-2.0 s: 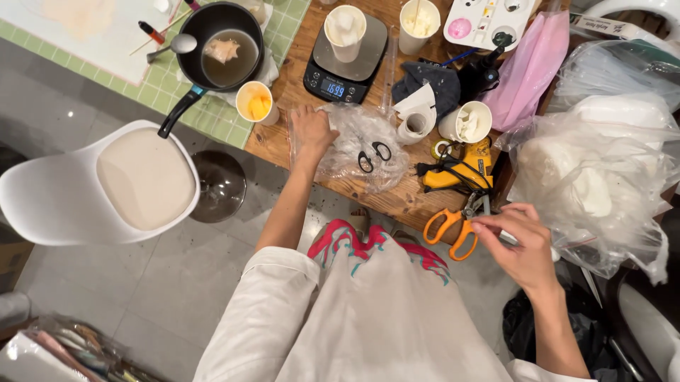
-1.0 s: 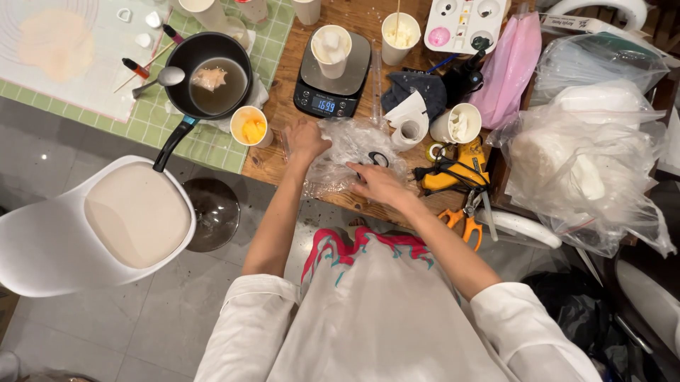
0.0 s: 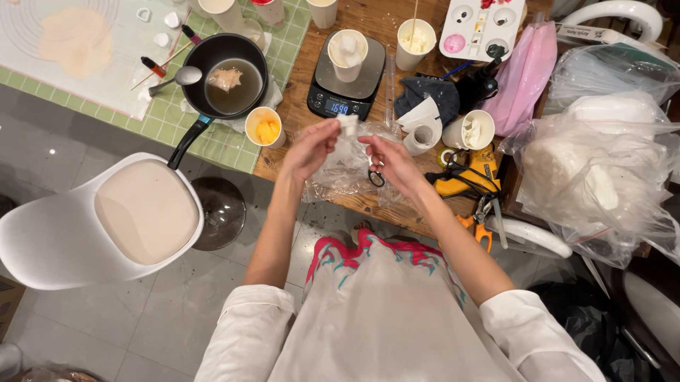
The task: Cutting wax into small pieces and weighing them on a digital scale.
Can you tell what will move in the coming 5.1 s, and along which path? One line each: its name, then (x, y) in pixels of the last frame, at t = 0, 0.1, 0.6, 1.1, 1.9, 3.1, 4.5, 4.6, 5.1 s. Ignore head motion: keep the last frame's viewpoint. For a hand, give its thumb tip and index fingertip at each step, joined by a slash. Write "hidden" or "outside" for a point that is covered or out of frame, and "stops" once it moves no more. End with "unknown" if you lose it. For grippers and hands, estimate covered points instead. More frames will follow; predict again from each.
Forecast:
small white wax piece: (347, 125) (361, 131) (372, 142) (347, 109) (342, 43) (356, 43) stops
small white wax fragment: hidden hidden hidden (391, 139) (424, 144) outside hidden hidden hidden
large clear zip bag: (591, 186) (591, 186) (591, 186) (591, 186) (591, 186) (591, 186) (637, 192) (660, 194) outside
left hand: (335, 124)/(341, 130) (346, 129)/(356, 128) (360, 142)/(367, 141) (351, 116)/(347, 107) (329, 31)/(338, 31) (502, 167)/(506, 163) (624, 139)/outside (615, 131)/(654, 103) outside
right hand: (377, 138)/(360, 141) (381, 134)/(368, 140) (380, 149)/(376, 142) (388, 145)/(390, 138) (422, 149)/(421, 144) outside (612, 211)/(618, 202) (665, 218)/outside outside

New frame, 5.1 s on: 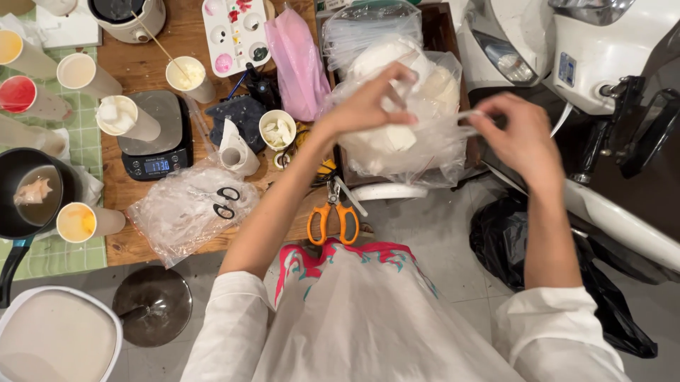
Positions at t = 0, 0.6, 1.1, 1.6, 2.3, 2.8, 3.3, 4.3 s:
large clear zip bag: (409, 133) (408, 129) (401, 132) (399, 133) (394, 133) (400, 129) stops
left hand: (421, 120)/(416, 85) (429, 81)/(435, 79) (401, 84)/(394, 62) (407, 121)/(398, 112) (332, 160)/(326, 154) (411, 112)/(412, 103) (406, 98)/(402, 102) (403, 114)/(388, 101)
right hand: (473, 117)/(480, 112) (447, 78)/(424, 85) (410, 105)/(418, 100) (421, 82)/(416, 85) (443, 94)/(443, 99) (422, 114)/(406, 85) (410, 112)/(402, 106) (411, 105)/(408, 101)

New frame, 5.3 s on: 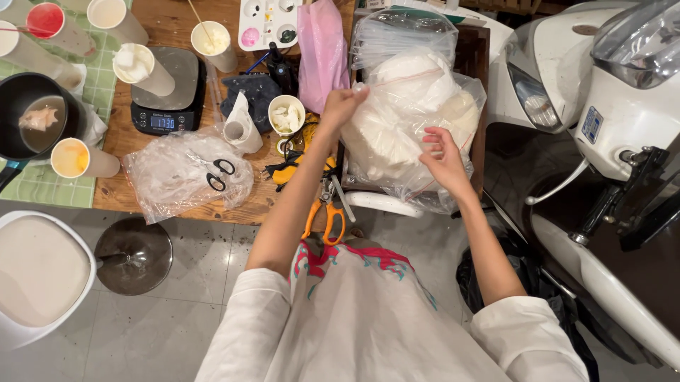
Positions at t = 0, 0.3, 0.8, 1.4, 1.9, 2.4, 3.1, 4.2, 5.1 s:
large white wax block: (385, 136) (381, 129) (382, 145) (521, 167) (467, 219) (422, 214) (426, 201) (415, 164) (405, 145)
large clear zip bag: (398, 133) (392, 133) (387, 146) (386, 152) (383, 140) (376, 140) (399, 126) (388, 153) (387, 148)
left hand: (367, 91)/(357, 109) (348, 116)/(338, 114) (346, 111)/(345, 111) (395, 158)/(389, 150) (409, 175)/(404, 168) (396, 169)/(394, 163) (416, 193)/(419, 181) (376, 134)/(403, 135) (364, 131)/(405, 139)
right hand: (420, 157)/(426, 130) (372, 161)/(409, 101) (396, 137)/(407, 105) (558, 178)/(529, 139) (506, 214)/(476, 191) (436, 207)/(426, 177) (455, 181)/(437, 172) (449, 156)/(440, 155) (431, 138)/(440, 135)

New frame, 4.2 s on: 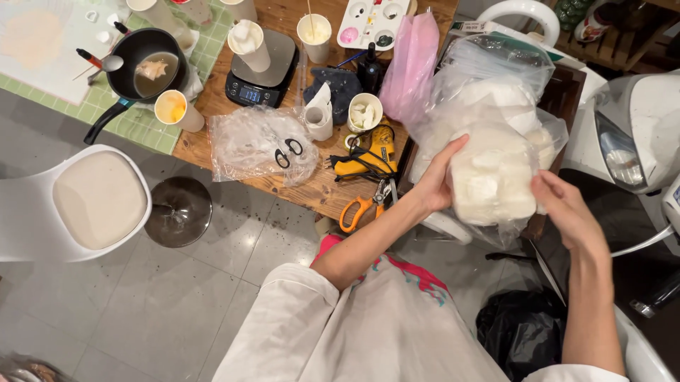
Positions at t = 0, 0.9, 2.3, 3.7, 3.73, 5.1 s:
small black-handled scissors: (284, 150) (284, 150) (284, 150) (274, 149) (274, 151) (307, 161)
small crumpled clear plastic bag: (260, 144) (260, 144) (260, 144) (222, 139) (217, 135) (248, 145)
large white wax block: (492, 178) (486, 158) (555, 107) stops
large clear zip bag: (487, 154) (486, 150) (552, 91) (509, 95) stops
left hand: (466, 138)/(490, 147) (458, 131)/(493, 150) (494, 98)/(491, 89) (214, 152)/(205, 149) (209, 149)/(200, 144) (270, 167)/(273, 154)
right hand: (537, 176)/(522, 175) (525, 153)/(533, 153) (553, 119)/(566, 99) (278, 168)/(287, 163) (282, 168)/(288, 164) (287, 166)/(286, 161)

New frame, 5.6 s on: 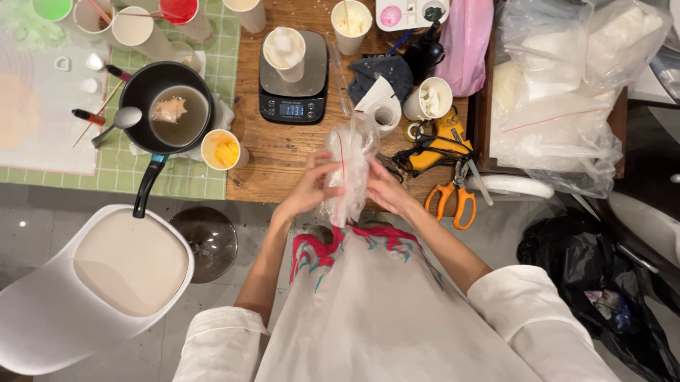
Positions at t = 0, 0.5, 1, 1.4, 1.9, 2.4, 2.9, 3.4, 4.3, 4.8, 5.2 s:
small crumpled clear plastic bag: (350, 168) (415, 139) (440, 153) (473, 140) (479, 141) (451, 73) (432, 106) (431, 115) (411, 99) (420, 110) (414, 100)
paper cup of white wax chunks: (431, 99) (431, 99) (431, 99) (431, 99) (431, 99) (431, 99) (430, 108) (429, 117) (417, 105) (420, 113) (413, 102)
left hand: (342, 193)/(346, 166) (382, 177)/(388, 134) (439, 160)/(417, 108) (452, 145)/(449, 134) (460, 141)/(451, 127) (435, 68)/(434, 50) (417, 105)/(432, 91) (425, 111)/(432, 96) (418, 119)/(419, 115) (396, 77)/(398, 70) (336, 6)/outside
right hand: (361, 177)/(358, 152) (415, 140)/(410, 134) (435, 160)/(431, 149) (479, 146)/(481, 132) (503, 136)/(496, 130) (478, 112)/(503, 70) (407, 121)/(458, 67) (408, 126)/(457, 74) (414, 128)/(432, 87) (408, 133)/(430, 92) (367, 87)/(393, 44)

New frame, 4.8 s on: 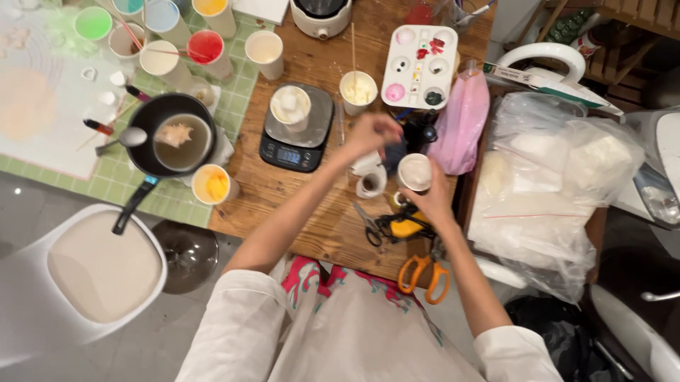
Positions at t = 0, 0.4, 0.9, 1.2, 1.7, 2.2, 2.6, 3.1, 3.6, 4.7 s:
wooden stirring stick: (354, 56) (354, 56) (342, 60) (326, 59) (329, 60) (337, 66) (344, 72) (339, 63) (333, 52) (339, 81)
left hand: (396, 138)/(400, 132) (353, 63)/(343, 41) (347, 64)/(347, 65) (328, 58)/(334, 56) (332, 54)/(335, 61) (335, 88)/(348, 84) (342, 59)/(350, 59) (351, 78)/(358, 72) (332, 47)/(337, 51) (167, 85)/(170, 74)
right hand: (401, 191)/(427, 157) (367, 144)/(397, 112) (341, 106)/(361, 69) (337, 109)/(368, 65) (341, 116)/(374, 74) (350, 114)/(379, 74) (344, 114)/(380, 74) (347, 116)/(381, 77) (341, 110)/(381, 75) (337, 104)/(366, 70)

